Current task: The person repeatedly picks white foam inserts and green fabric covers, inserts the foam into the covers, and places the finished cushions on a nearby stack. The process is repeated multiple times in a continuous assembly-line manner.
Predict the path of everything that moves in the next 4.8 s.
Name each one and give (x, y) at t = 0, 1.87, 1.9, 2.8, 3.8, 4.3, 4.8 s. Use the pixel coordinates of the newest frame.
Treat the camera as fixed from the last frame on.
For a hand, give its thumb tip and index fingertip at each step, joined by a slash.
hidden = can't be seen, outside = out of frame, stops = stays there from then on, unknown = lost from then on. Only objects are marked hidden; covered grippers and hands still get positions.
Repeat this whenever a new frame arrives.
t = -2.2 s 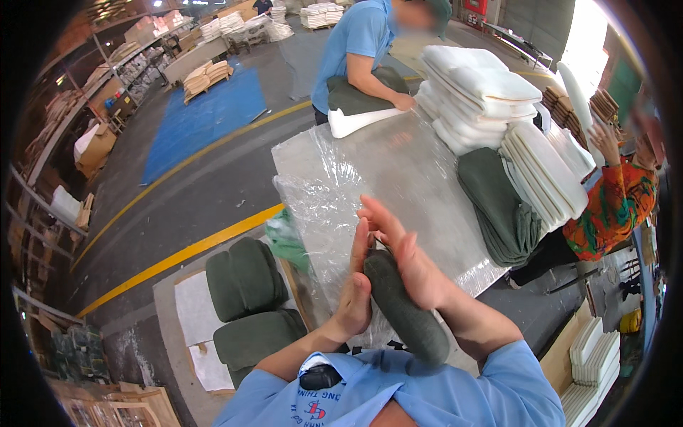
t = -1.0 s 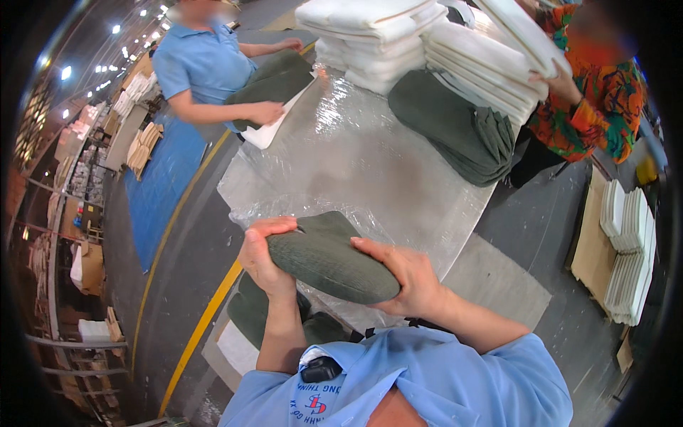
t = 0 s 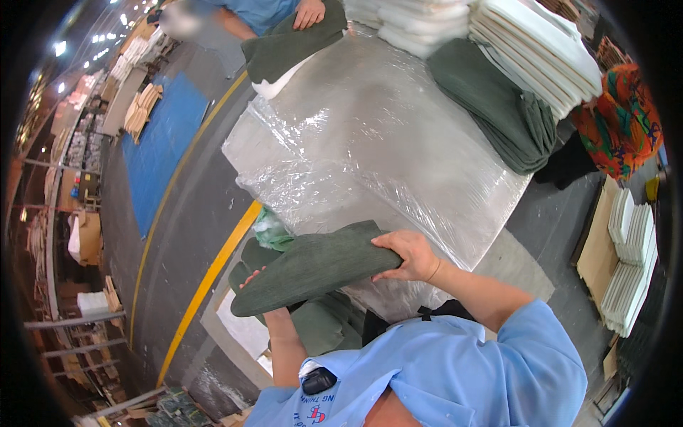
green covered cushion: (316, 267) (450, 237) (450, 235) (419, 239) (409, 238) stops
left hand: (237, 285)/(246, 274) (412, 318)/(394, 284) (415, 316)/(395, 281) (370, 319)/(381, 296) (353, 247)/(337, 228) (393, 248)/(381, 223) (394, 244)/(376, 220)
right hand: (377, 280)/(376, 243) (466, 160)/(479, 144) (466, 158)/(479, 145) (496, 178)/(496, 172) (381, 283)/(366, 252) (408, 244)/(406, 214) (436, 230)/(442, 197)

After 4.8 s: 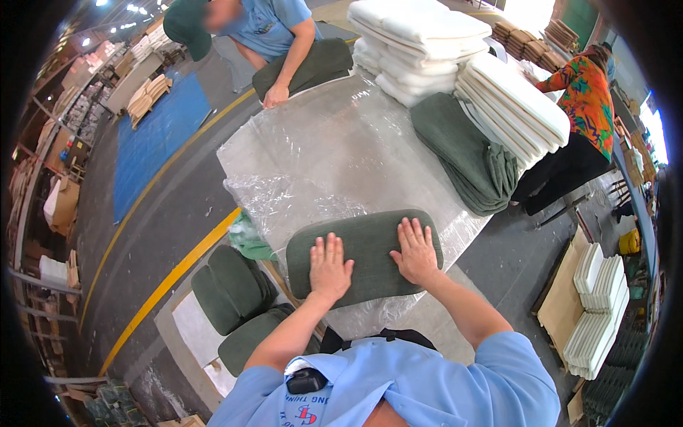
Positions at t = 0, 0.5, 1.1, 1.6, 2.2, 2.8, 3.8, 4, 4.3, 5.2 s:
green covered cushion: (365, 256) (364, 255) (367, 284) (351, 301) (344, 313) (242, 393) (269, 389) (269, 389) (271, 385) (291, 384)
left hand: (349, 261)/(337, 237) (288, 240)/(282, 239) (265, 295)/(293, 293) (273, 300)/(301, 289) (293, 315)/(292, 303) (289, 424)/(280, 406) outside/(262, 425) outside outside outside/(263, 423)
right hand: (390, 253)/(398, 225) (431, 217)/(438, 211) (464, 253)/(440, 259) (409, 271)/(401, 256) (388, 289)/(370, 268) (301, 397)/(283, 369) (324, 375)/(330, 363) (329, 378)/(338, 366) (311, 373)/(324, 358) (317, 367)/(327, 354)

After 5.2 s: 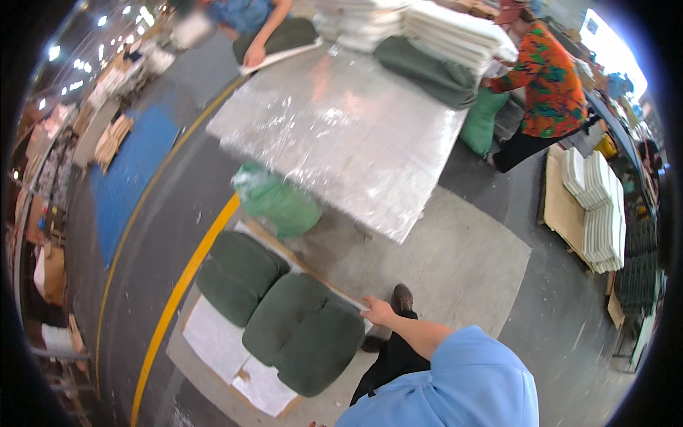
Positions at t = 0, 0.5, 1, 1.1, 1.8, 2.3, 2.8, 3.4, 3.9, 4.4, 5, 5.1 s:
white foam insert: (457, 21) (457, 21) (457, 21) (457, 21) (457, 21) (459, 20) (457, 19) (463, 18) (438, 65) (393, 158) stops
left hand: (325, 411)/(319, 406) (330, 317)/(328, 314) (458, 244)/(450, 237) (454, 230)/(446, 224) (407, 147)/(399, 147) (403, 130)/(396, 130) (395, 122)/(385, 125) (405, 130)/(395, 133) (327, 111)/(329, 122) (325, 187)/(335, 191) (317, 201)/(323, 209) (326, 201)/(334, 208)
right hand: (361, 312)/(365, 296) (486, 304)/(495, 296) (516, 244)/(520, 240) (518, 244)/(521, 242) (486, 127)/(485, 129) (497, 40)/(501, 50) (490, 27)/(488, 36) (490, 31)/(495, 36) (488, 77)/(479, 76) (436, 121)/(425, 123) (434, 111)/(432, 116) (431, 117)/(429, 122)

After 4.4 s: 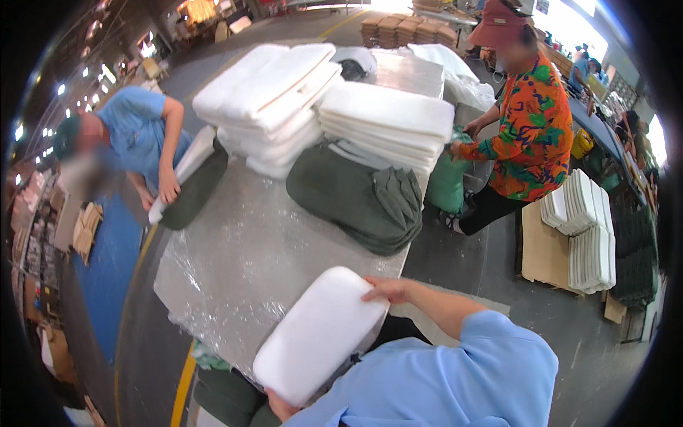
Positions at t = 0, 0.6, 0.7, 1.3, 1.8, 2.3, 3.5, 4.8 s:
green fabric cover: (352, 194) (352, 194) (352, 194) (352, 194) (352, 194) (352, 194) (343, 193) (278, 226)
left hand: (262, 381)/(275, 371) (260, 392)/(269, 387) (267, 390)/(278, 384) (273, 405)/(288, 394) (250, 371)/(263, 367) (243, 392)/(256, 382) (313, 363)/(286, 345) (316, 368)/(304, 355)
right hand: (359, 302)/(352, 287) (360, 273)/(361, 268) (356, 282)/(359, 276) (366, 278)/(367, 280) (337, 262)/(341, 266) (350, 260)/(344, 275) (307, 214)/(306, 195) (285, 165)/(264, 180)

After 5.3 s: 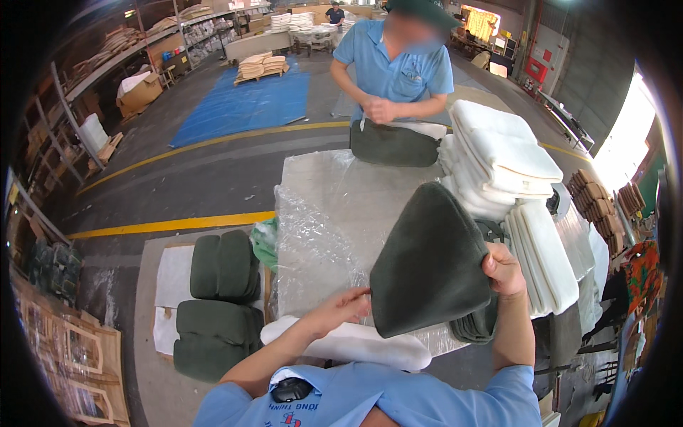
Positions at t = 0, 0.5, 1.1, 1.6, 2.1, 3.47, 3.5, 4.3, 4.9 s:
green fabric cover: (430, 264) (402, 268) (400, 307) (437, 293) (405, 315) (341, 316) (340, 317) (345, 350) (329, 335)
left hand: (364, 305)/(370, 298) (354, 275)/(350, 268) (368, 298)/(395, 295) (363, 312)/(397, 295) (333, 311)/(350, 310) (274, 334)/(284, 335) (273, 334)/(283, 336) (279, 344)/(281, 326) (278, 320)/(289, 313)
right hand: (488, 257)/(458, 247) (453, 279)/(453, 274) (452, 291)/(450, 286) (485, 288)/(484, 278) (336, 277)/(333, 286) (274, 314)/(279, 317) (273, 315)/(278, 319) (399, 310)/(389, 302) (406, 354)/(407, 341)

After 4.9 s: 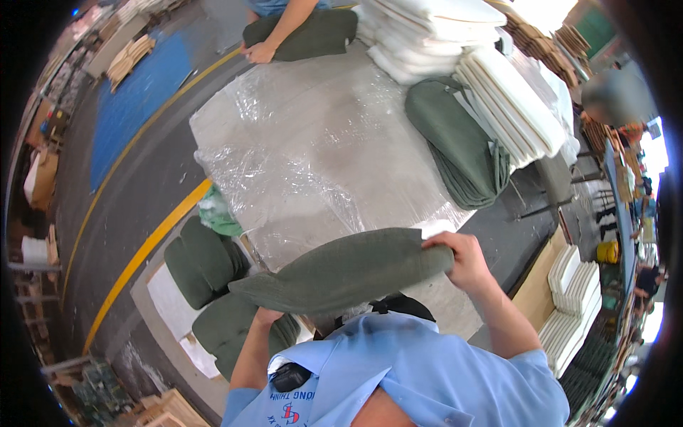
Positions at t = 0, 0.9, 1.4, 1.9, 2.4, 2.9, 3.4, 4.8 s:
green fabric cover: (341, 273) (325, 314) (365, 316) (338, 320) (342, 317) (332, 304) (335, 294) (359, 306)
left hand: (283, 287)/(289, 272) (238, 261)/(239, 253) (364, 356)/(370, 345) (367, 300)/(386, 309) (349, 298)/(358, 299) (353, 284)/(352, 275) (371, 263)/(380, 257) (406, 306)/(404, 294)
right hand: (433, 257)/(428, 244) (397, 312)/(400, 302) (402, 306)/(385, 300) (389, 317)/(368, 320) (385, 325)/(381, 325) (389, 308)/(388, 306) (391, 296)/(392, 296) (403, 305)/(402, 304)

